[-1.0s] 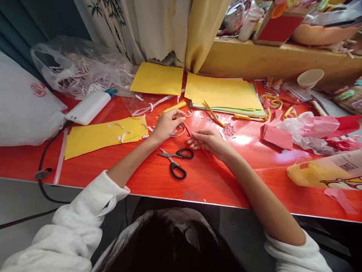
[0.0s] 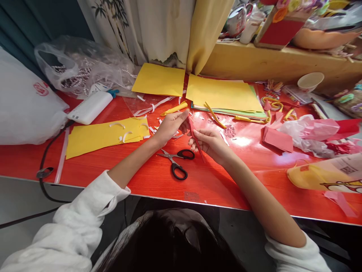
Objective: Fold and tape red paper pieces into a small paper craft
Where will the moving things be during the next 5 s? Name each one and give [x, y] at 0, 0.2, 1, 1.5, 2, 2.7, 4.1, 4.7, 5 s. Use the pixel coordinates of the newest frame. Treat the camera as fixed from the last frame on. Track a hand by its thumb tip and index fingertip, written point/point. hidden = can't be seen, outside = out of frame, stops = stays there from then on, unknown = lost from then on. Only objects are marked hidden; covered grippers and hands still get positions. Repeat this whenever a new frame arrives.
folded red paper piece: [195, 136] [198, 138] [197, 139] [196, 139] [192, 131] [191, 132] [190, 123] [188, 125] [190, 131]
left hand: [192, 110]/[192, 125] [197, 119]/[194, 120] [196, 118]/[195, 119] [195, 117]/[190, 124] [196, 115]/[186, 124] [200, 119]/[190, 131] [198, 119]/[195, 126] [198, 119]/[189, 129] [196, 117]/[188, 133]

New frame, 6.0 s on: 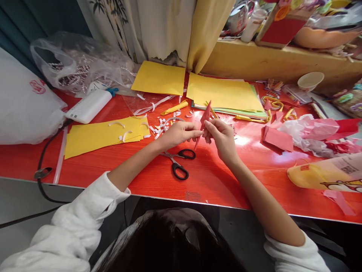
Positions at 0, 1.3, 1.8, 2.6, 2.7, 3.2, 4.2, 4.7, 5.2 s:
folded red paper piece: [204, 121] [211, 115] [214, 117] [210, 111] [212, 111] [214, 110] [220, 110] [222, 109] [218, 113]
left hand: [206, 132]/[197, 139] [203, 139]/[203, 143] [203, 141]/[197, 138] [203, 137]/[203, 132] [202, 137]/[203, 132] [198, 129]/[199, 131] [205, 133]/[201, 136] [196, 119]/[191, 118] [202, 123]/[198, 120]
right hand: [207, 121]/[206, 132] [196, 131]/[205, 138] [199, 128]/[208, 138] [206, 122]/[205, 130] [206, 122]/[205, 130] [204, 123]/[204, 134] [208, 122]/[207, 133] [209, 121]/[206, 128] [204, 124]/[202, 130]

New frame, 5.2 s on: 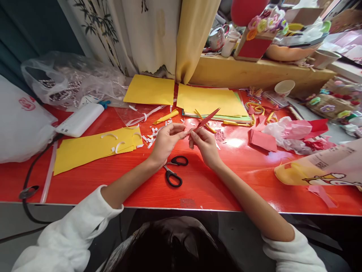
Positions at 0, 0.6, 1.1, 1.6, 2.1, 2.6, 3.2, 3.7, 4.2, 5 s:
folded red paper piece: [204, 122] [202, 124] [198, 123] [205, 121] [197, 119] [191, 120] [196, 120] [207, 114] [208, 118] [211, 124]
left hand: [190, 132]/[187, 128] [190, 134]/[191, 127] [190, 140]/[193, 130] [191, 137]/[188, 132] [193, 136]/[188, 145] [193, 139]/[194, 148] [197, 140]/[199, 150] [196, 144]/[197, 136] [193, 139]/[195, 138] [189, 126]/[187, 142]
right hand: [192, 132]/[191, 138] [195, 130]/[193, 131] [195, 129]/[194, 136] [197, 128]/[195, 135] [192, 133]/[189, 137] [192, 134]/[184, 135] [193, 138]/[195, 142] [200, 127]/[203, 138] [198, 128]/[200, 137] [196, 130]/[196, 132]

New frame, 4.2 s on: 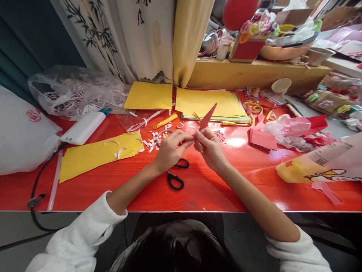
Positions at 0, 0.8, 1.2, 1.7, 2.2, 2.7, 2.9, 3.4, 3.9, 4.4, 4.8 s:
folded red paper piece: [205, 121] [209, 127] [198, 129] [201, 130] [198, 127] [198, 125] [199, 123] [194, 125] [194, 122] [191, 122] [190, 119]
left hand: [193, 142]/[194, 141] [187, 129]/[187, 145] [188, 138]/[188, 145] [184, 134]/[186, 135] [187, 137]/[191, 135] [186, 137]/[188, 131] [188, 137]/[188, 129] [191, 142]/[193, 133] [189, 141]/[192, 134] [191, 143]/[193, 137] [189, 141]/[191, 135]
right hand: [197, 131]/[199, 139] [194, 133]/[195, 134] [189, 138]/[191, 146] [190, 135]/[186, 135] [191, 134]/[188, 141] [192, 133]/[189, 139] [194, 132]/[189, 133] [193, 132]/[190, 134] [192, 134]/[188, 133] [194, 132]/[194, 134] [191, 136]/[190, 133]

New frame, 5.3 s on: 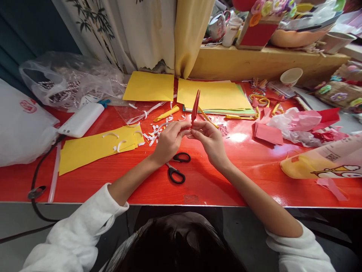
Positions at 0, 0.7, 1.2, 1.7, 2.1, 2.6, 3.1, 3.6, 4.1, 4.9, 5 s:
folded red paper piece: [195, 111] [190, 113] [189, 113] [189, 115] [185, 118] [190, 116] [180, 119] [180, 117] [178, 113] [180, 113] [186, 113]
left hand: [188, 131]/[191, 127] [187, 130]/[189, 127] [187, 130]/[189, 129] [187, 131]/[189, 130] [188, 131]/[186, 125] [192, 128]/[194, 127] [191, 129]/[189, 131] [188, 125]/[187, 127] [187, 125]/[183, 130] [185, 125]/[181, 129] [188, 127]/[185, 129]
right hand: [192, 129]/[192, 126] [191, 131]/[192, 129] [191, 131]/[191, 128] [189, 133]/[188, 130] [189, 134]/[187, 132] [194, 130]/[191, 131] [191, 129]/[190, 130] [191, 131]/[196, 131] [186, 134]/[183, 129] [181, 139]/[183, 148] [182, 139]/[185, 149]

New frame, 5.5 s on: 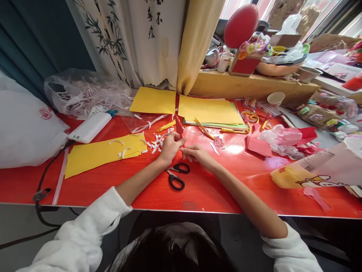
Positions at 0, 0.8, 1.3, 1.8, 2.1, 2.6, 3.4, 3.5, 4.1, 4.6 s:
folded red paper piece: [179, 128] [172, 119] [195, 133] [198, 131] [202, 129] stops
left hand: [188, 137]/[182, 141] [187, 134]/[182, 142] [197, 149]/[189, 156] [197, 148]/[194, 153] [198, 151]/[194, 143] [195, 147]/[194, 147] [187, 140]/[187, 143] [188, 139]/[186, 136] [186, 137]/[188, 133] [187, 137]/[189, 136]
right hand: [180, 149]/[184, 159] [179, 152]/[183, 160] [189, 140]/[185, 145] [194, 136]/[190, 144] [197, 133]/[195, 141] [200, 132]/[196, 140] [192, 139]/[192, 145] [194, 137]/[193, 142] [194, 136]/[191, 138] [191, 138]/[190, 142]

